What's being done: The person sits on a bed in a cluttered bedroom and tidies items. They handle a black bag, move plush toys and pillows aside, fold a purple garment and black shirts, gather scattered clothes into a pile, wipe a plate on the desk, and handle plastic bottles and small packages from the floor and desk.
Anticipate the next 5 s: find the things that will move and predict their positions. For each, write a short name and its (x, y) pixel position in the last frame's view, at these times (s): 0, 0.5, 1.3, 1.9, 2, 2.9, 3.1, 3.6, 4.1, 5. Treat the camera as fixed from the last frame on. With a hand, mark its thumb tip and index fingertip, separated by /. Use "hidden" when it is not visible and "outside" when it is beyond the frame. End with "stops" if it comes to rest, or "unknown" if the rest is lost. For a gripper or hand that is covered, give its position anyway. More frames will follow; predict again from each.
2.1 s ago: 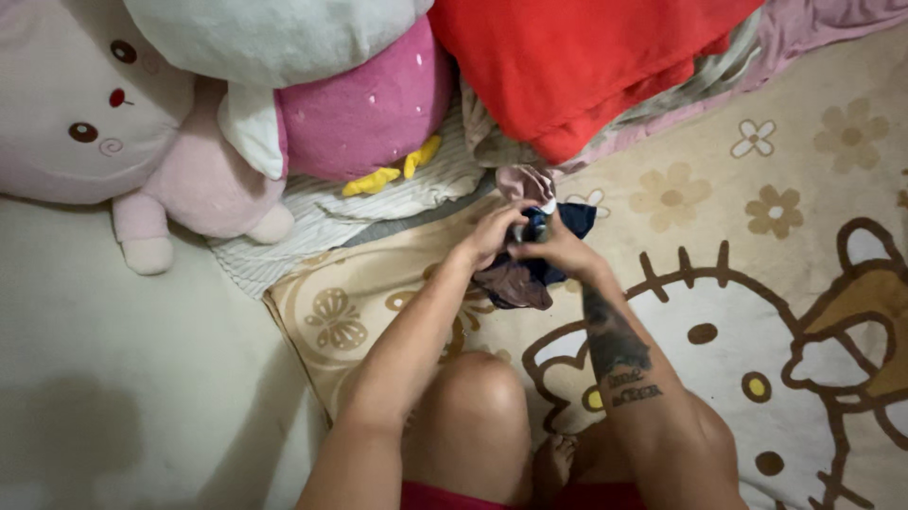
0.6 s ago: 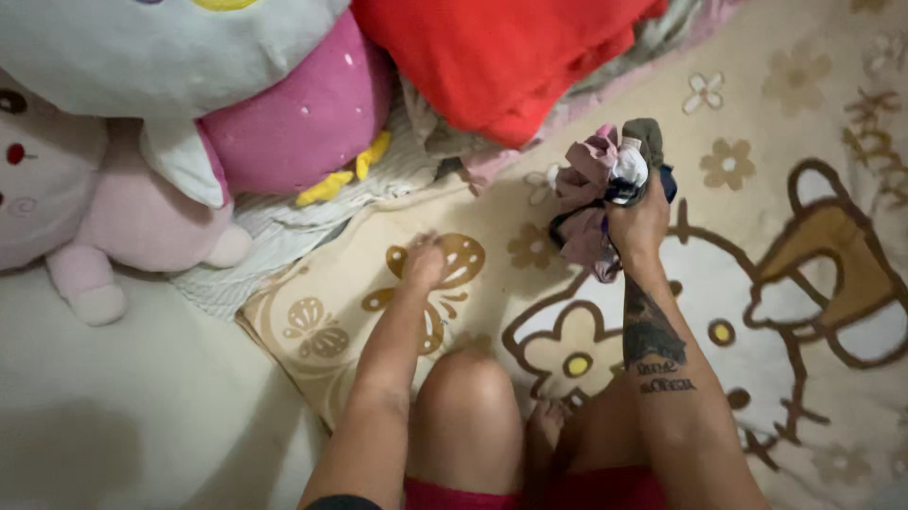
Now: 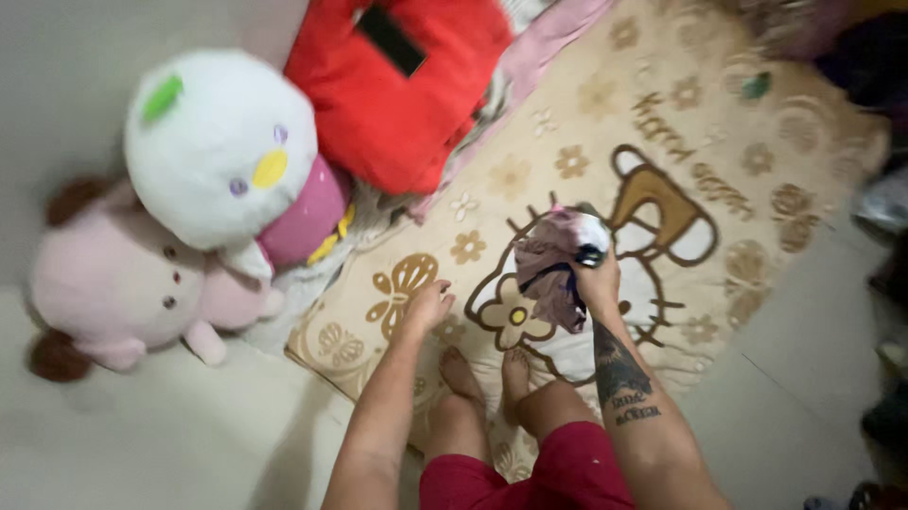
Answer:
bundle of small pink, navy and olive clothes: (560, 264) (696, 345) (875, 408) outside outside outside outside (860, 137) (819, 152) (803, 150)
bunch of pink-purple and floral garments: (787, 25) (787, 25) (787, 25) (787, 25) (787, 25) (787, 25) (787, 25) (787, 25) (814, 58) (767, 76)
left hand: (453, 298)/(448, 284) (631, 376)/(629, 327) outside outside outside outside outside/(904, 55) (837, 83)/(815, 67) (833, 54)/(813, 24) (766, 77)/(727, 50)
right hand: (571, 255)/(594, 235) (741, 369)/(795, 358) outside outside outside outside outside (893, 117)/(904, 104) (838, 123)/(838, 116) (811, 124)/(805, 117)

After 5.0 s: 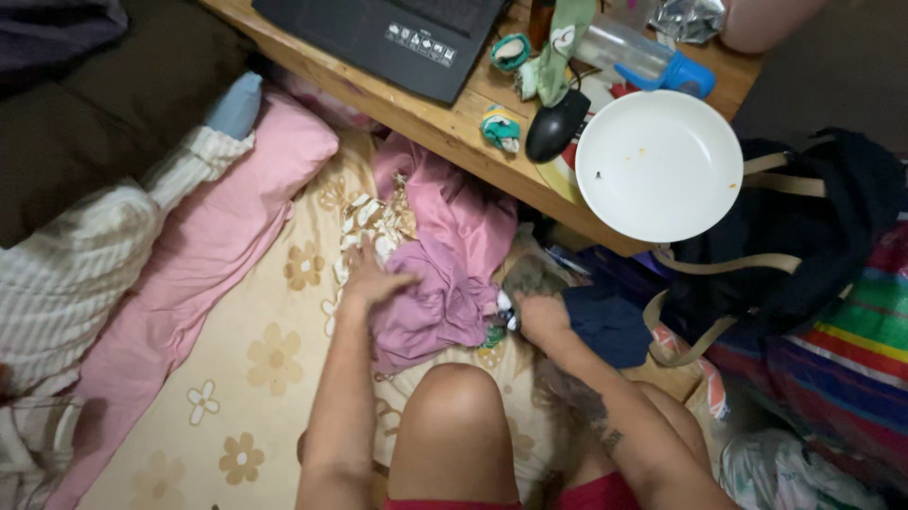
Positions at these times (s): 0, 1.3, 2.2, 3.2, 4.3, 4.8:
bundle of small pink, navy and olive clothes: (565, 315) (309, 271) (293, 266) stops
bunch of pink-purple and floral garments: (430, 269) (228, 386) stops
clear plastic bottle with blue cap: hidden hidden hidden (551, 299) (623, 177) (760, 110)
black bag with tan straps: (787, 241) (787, 241) (787, 241) (732, 250) (728, 229) (713, 218)
left hand: (417, 282)/(363, 239) (401, 269)/(384, 232) (439, 280)/(440, 271) (559, 313)/(549, 272) (642, 182)/(612, 133) (785, 135)/(750, 74)
right hand: (528, 317)/(522, 303) (411, 303)/(404, 292) (572, 261)/(580, 268) (631, 274)/(634, 266) (646, 187)/(650, 189) (630, 191)/(633, 194)

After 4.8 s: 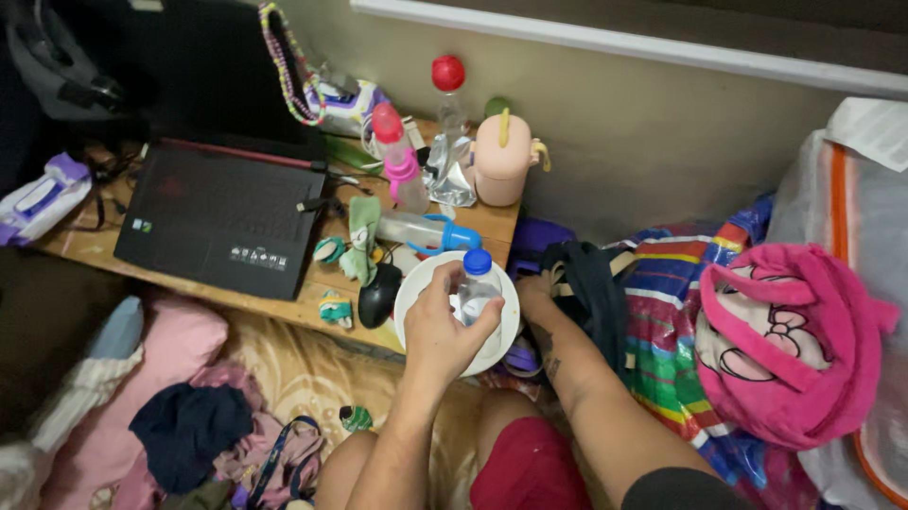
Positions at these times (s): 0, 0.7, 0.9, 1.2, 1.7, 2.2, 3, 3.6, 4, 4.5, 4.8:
clear plastic bottle with blue cap: (478, 290) (462, 309) (489, 360) (608, 500) outside outside outside hidden hidden hidden hidden
clear plastic bottle with green cap: hidden (569, 265) (570, 338) (619, 450) outside outside outside hidden hidden hidden hidden
left hand: (499, 303)/(464, 268) (483, 313)/(446, 266) (518, 386)/(492, 321) outside/(619, 480) outside outside outside unknown
right hand: (512, 295)/(519, 293) (565, 247)/(576, 224) (577, 315)/(596, 287) (637, 446)/(647, 418) outside outside outside unknown

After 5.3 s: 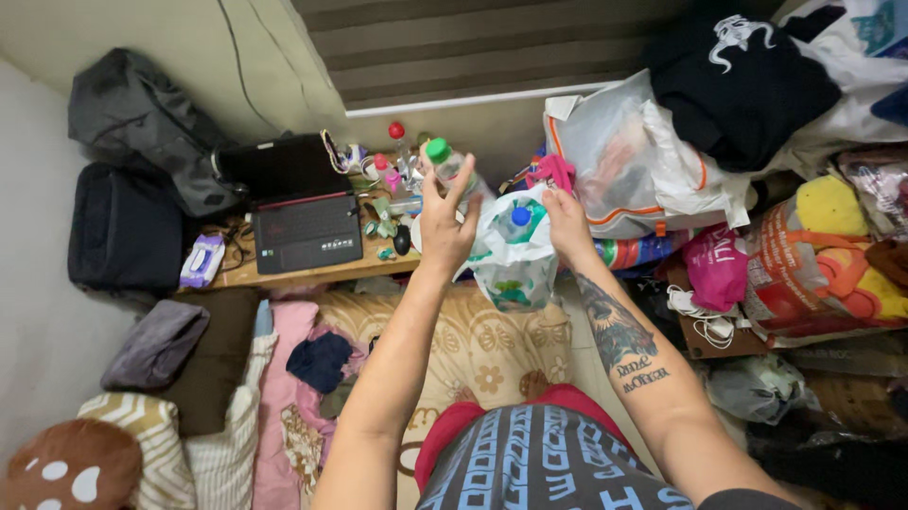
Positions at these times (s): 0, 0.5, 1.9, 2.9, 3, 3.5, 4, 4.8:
clear plastic bottle with green cap: (455, 176) (489, 208) hidden hidden hidden hidden hidden hidden
white and green plastic bag: (512, 255) (501, 245) (512, 253) (486, 254) (502, 260) (501, 270) (502, 284) (519, 312)
left hand: (479, 198)/(471, 161) (483, 231)/(496, 193) (489, 247)/(490, 230) (506, 242)/(465, 174) (512, 229)/(483, 184) (508, 208)/(517, 224) (516, 283)/(501, 223) (536, 250)/(534, 250)
right hand: (547, 195)/(543, 210) (524, 175)/(516, 184) (527, 225)/(522, 227) (476, 203)/(464, 211) (493, 204)/(486, 209) (513, 253)/(518, 198) (518, 223)/(506, 237) (530, 274)/(540, 280)

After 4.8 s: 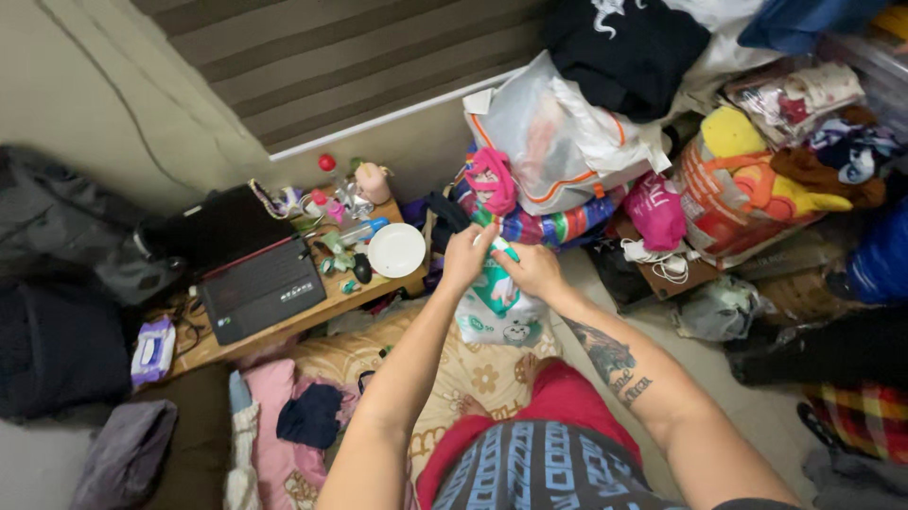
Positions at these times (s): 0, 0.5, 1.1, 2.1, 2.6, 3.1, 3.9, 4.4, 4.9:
white and green plastic bag: (498, 293) (526, 286) (599, 270) (594, 255) (592, 261) (563, 256) stops
left hand: (494, 230)/(492, 231) (539, 219)/(527, 225) (624, 213)/(605, 223) (593, 235)/(580, 238) (597, 252)/(581, 234) (567, 270)/(545, 255) (429, 362)/(402, 347) (387, 352)/(365, 345) (396, 325)/(379, 319)
right hand: (496, 254)/(507, 257) (547, 221)/(537, 241) (618, 240)/(618, 239) (603, 254)/(607, 263) (608, 262)/(617, 256) (584, 285)/(594, 272) (488, 334)/(492, 315) (423, 317)/(422, 302) (426, 297)/(420, 294)

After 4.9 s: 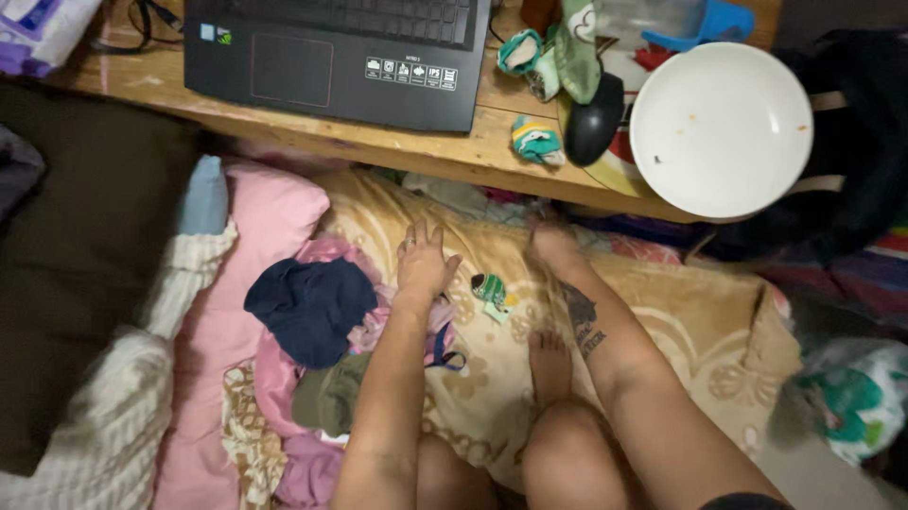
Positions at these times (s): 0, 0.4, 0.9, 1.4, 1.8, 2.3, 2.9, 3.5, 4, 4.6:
small white pouch with red label: hidden hidden (504, 198) (499, 215) (462, 202) (458, 166) (543, 63) outside outside hidden
left hand: (458, 260)/(438, 223) (466, 239)/(447, 202) (464, 193)/(451, 173) (453, 186)/(439, 177) (451, 221)/(450, 186) (476, 203)/(433, 143) (540, 110)/(511, 38) (591, 123)/(568, 28) (567, 129)/(542, 46) (491, 227)/(485, 208)
right hand: (535, 231)/(531, 215) (536, 222)/(532, 210) (522, 231)/(518, 214) (523, 249)/(514, 228) (493, 255)/(483, 238) (477, 156)/(476, 134) (544, 94)/(549, 71) outside outside (548, 237)/(548, 221)

